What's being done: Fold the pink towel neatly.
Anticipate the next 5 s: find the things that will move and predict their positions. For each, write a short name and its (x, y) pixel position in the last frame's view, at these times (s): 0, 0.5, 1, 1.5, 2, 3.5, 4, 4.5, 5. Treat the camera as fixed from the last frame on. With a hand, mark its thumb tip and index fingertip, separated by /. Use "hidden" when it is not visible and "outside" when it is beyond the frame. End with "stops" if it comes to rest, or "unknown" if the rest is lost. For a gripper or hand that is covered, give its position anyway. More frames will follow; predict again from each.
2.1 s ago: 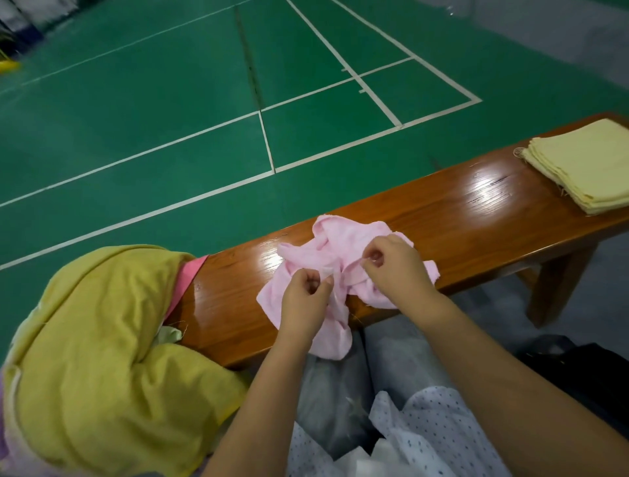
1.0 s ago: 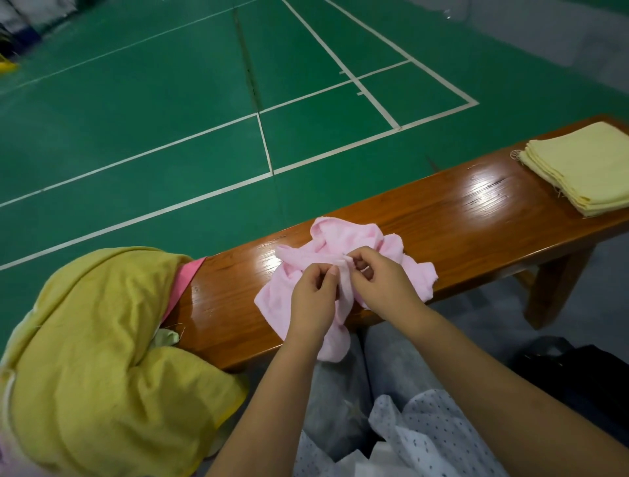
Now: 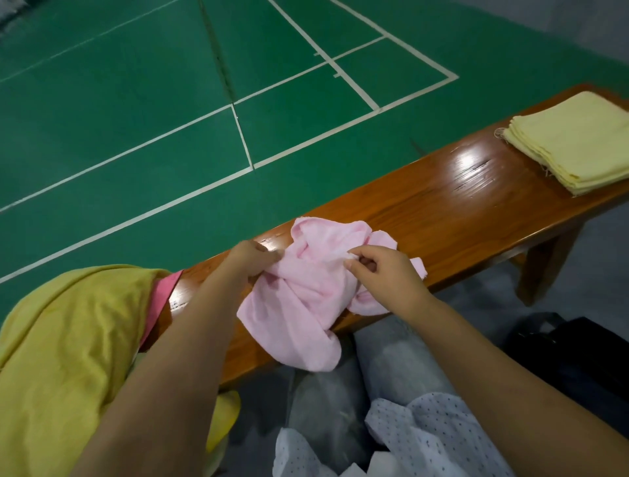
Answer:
light pink towel: (316, 283) (312, 282) (316, 284) (320, 283) (313, 266) (267, 187) (255, 180) (244, 195) (220, 212)
left hand: (279, 254)/(273, 264) (252, 258)/(253, 261) (277, 297)/(277, 293) (293, 265)/(282, 258) (179, 234)/(178, 233) (81, 169)/(62, 147) (57, 170)/outside outside outside
right hand: (347, 256)/(345, 249) (346, 252)/(344, 245) (337, 261)/(334, 249) (351, 257)/(349, 246) (387, 147)/(373, 150) outside outside outside outside

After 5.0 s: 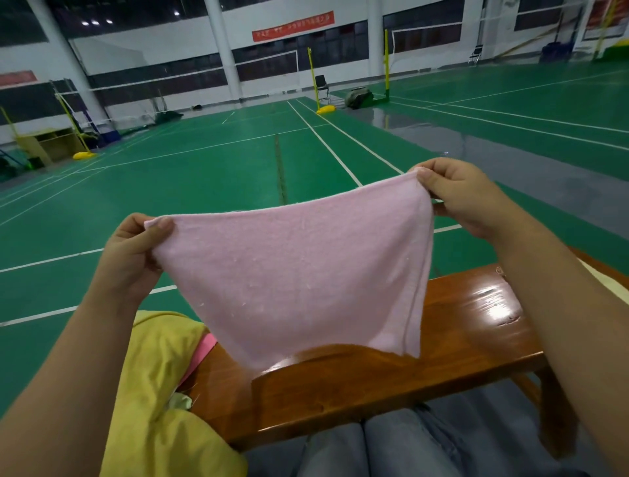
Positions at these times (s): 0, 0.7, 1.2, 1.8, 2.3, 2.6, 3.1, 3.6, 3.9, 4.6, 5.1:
light pink towel: (305, 275) (326, 312) (335, 374) (335, 351) (336, 354) (335, 351) (335, 351) (332, 346) (334, 344) (335, 342) (364, 348)
left hand: (168, 221)/(157, 233) (213, 329)/(209, 329) (230, 408)/(221, 407) (251, 321)/(252, 323) (263, 333)/(262, 327) (259, 325)/(251, 327) (255, 328)/(253, 330) (248, 315)/(246, 317) (251, 324)/(245, 321) (353, 386)/(348, 362) (370, 389)/(371, 375)
right hand: (416, 171)/(408, 179) (430, 277)/(420, 278) (436, 368)/(427, 375) (402, 298)/(400, 300) (393, 298)/(396, 304) (396, 292)/(395, 297) (393, 298)/(395, 299) (390, 290)/(394, 290) (394, 301)/(405, 293) (408, 345)/(416, 347) (431, 328)/(446, 328)

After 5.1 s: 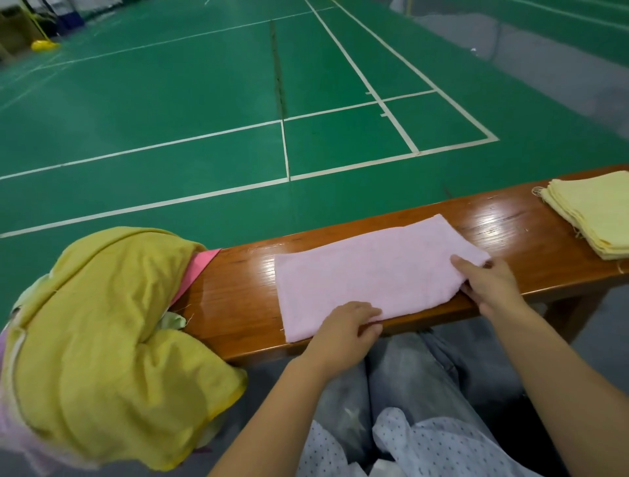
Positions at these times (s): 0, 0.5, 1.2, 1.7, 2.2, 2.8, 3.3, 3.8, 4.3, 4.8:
light pink towel: (374, 275) (325, 279) (332, 281) (327, 280) (327, 285) (327, 288) (343, 280) (518, 226) outside outside
left hand: (378, 319)/(380, 304) (262, 280)/(286, 290) (305, 271)/(297, 265) (275, 253)/(273, 257) (281, 276)/(266, 268) (296, 285)/(284, 291) (308, 258)/(299, 260) (470, 211)/(463, 213) (595, 188)/(579, 189) (575, 207)/(555, 207)
right hand: (454, 256)/(468, 256) (291, 315)/(288, 297) (298, 326)/(293, 305) (307, 341)/(303, 318) (309, 336)/(297, 320) (354, 276)/(374, 265) (379, 255)/(380, 260) (567, 200)/(565, 202) outside outside

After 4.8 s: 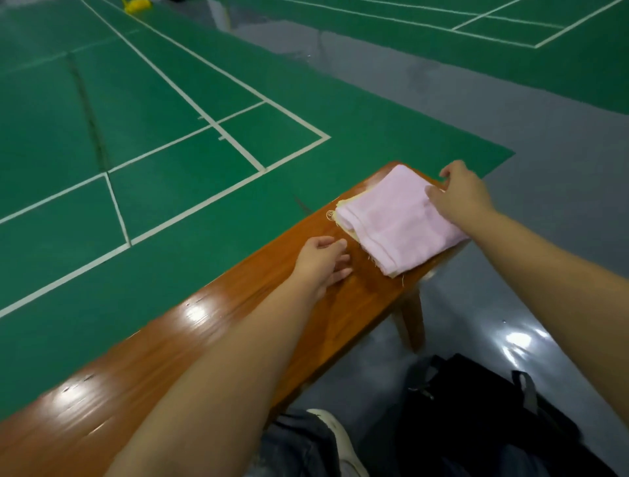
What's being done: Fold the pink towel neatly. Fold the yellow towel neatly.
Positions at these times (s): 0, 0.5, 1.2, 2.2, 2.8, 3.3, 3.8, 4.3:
light pink towel: (401, 220) (245, 348) stops
yellow towel with white trim: outside outside outside hidden outside outside outside (127, 458)
left hand: (345, 240)/(335, 239) (84, 421)/(95, 414) outside unknown
right hand: (430, 186)/(444, 178) (152, 346)/(169, 325) outside outside outside outside (107, 379)/(104, 377) (172, 351)/(189, 330)

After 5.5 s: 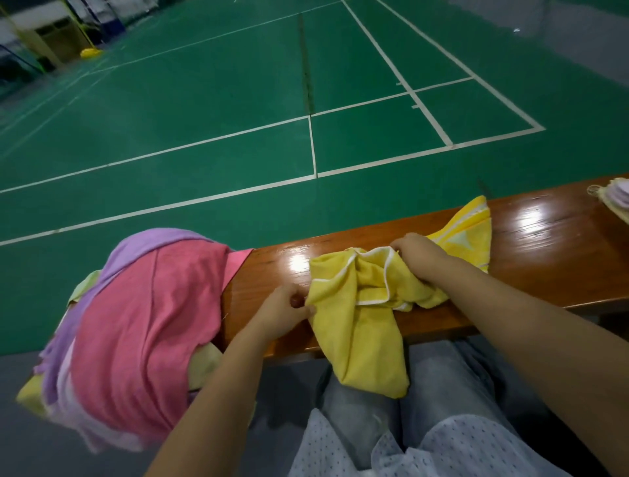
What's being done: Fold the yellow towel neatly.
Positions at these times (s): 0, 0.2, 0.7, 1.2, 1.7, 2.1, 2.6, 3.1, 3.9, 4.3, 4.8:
yellow towel with white trim: (378, 295) (376, 302) (367, 285) (387, 297) (386, 292) (387, 298) (393, 286) (397, 289) (386, 296) (382, 303) (383, 301)
left hand: (317, 309)/(311, 299) (315, 294)/(311, 298) (271, 246)/(259, 239) (373, 284)/(356, 265) (344, 279)/(341, 282) (372, 282)/(364, 284) (389, 300)/(392, 293) (376, 313)/(388, 286) (305, 296)/(309, 292) (334, 293)/(323, 291) (343, 294)/(325, 285)
right hand: (397, 256)/(388, 255) (371, 280)/(372, 264) (403, 205)/(422, 221) (379, 251)/(374, 286) (431, 234)/(434, 240) (394, 259)/(405, 270) (389, 281)/(380, 261) (384, 289)/(379, 262) (375, 311)/(380, 323) (366, 327)/(362, 329) (374, 323)/(371, 325)

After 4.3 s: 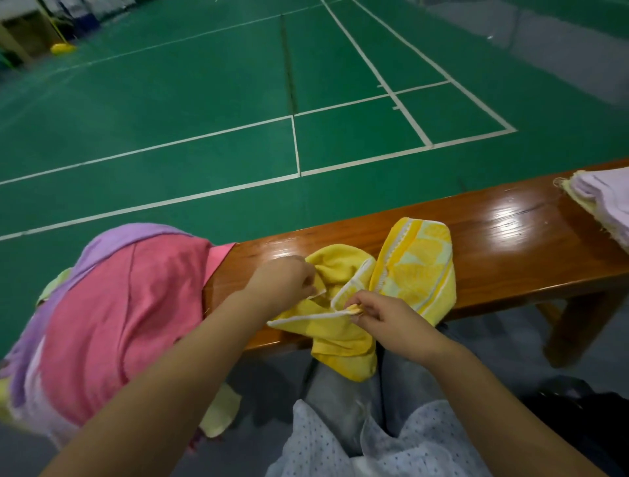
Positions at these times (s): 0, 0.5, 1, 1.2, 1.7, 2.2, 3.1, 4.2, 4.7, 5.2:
yellow towel with white trim: (364, 290) (364, 288) (354, 283) (343, 235) (340, 128) (344, 166) (340, 162) (329, 132) (311, 111) (355, 306)
left hand: (317, 282)/(306, 281) (326, 284)/(308, 276) (266, 222)/(267, 222) (211, 151)/(208, 147) (203, 122)/(173, 86) (206, 138)/(210, 132) (192, 127)/(194, 123) (88, 49)/(75, 19) (135, 52)/(111, 26) (247, 373)/(245, 346)
right hand: (348, 313)/(344, 315) (356, 310)/(353, 311) (385, 254)/(383, 247) (416, 163)/(410, 166) (470, 28)/(468, 16) (450, 37)/(447, 28) (487, 4)/outside outside outside (465, 303)/(454, 303)

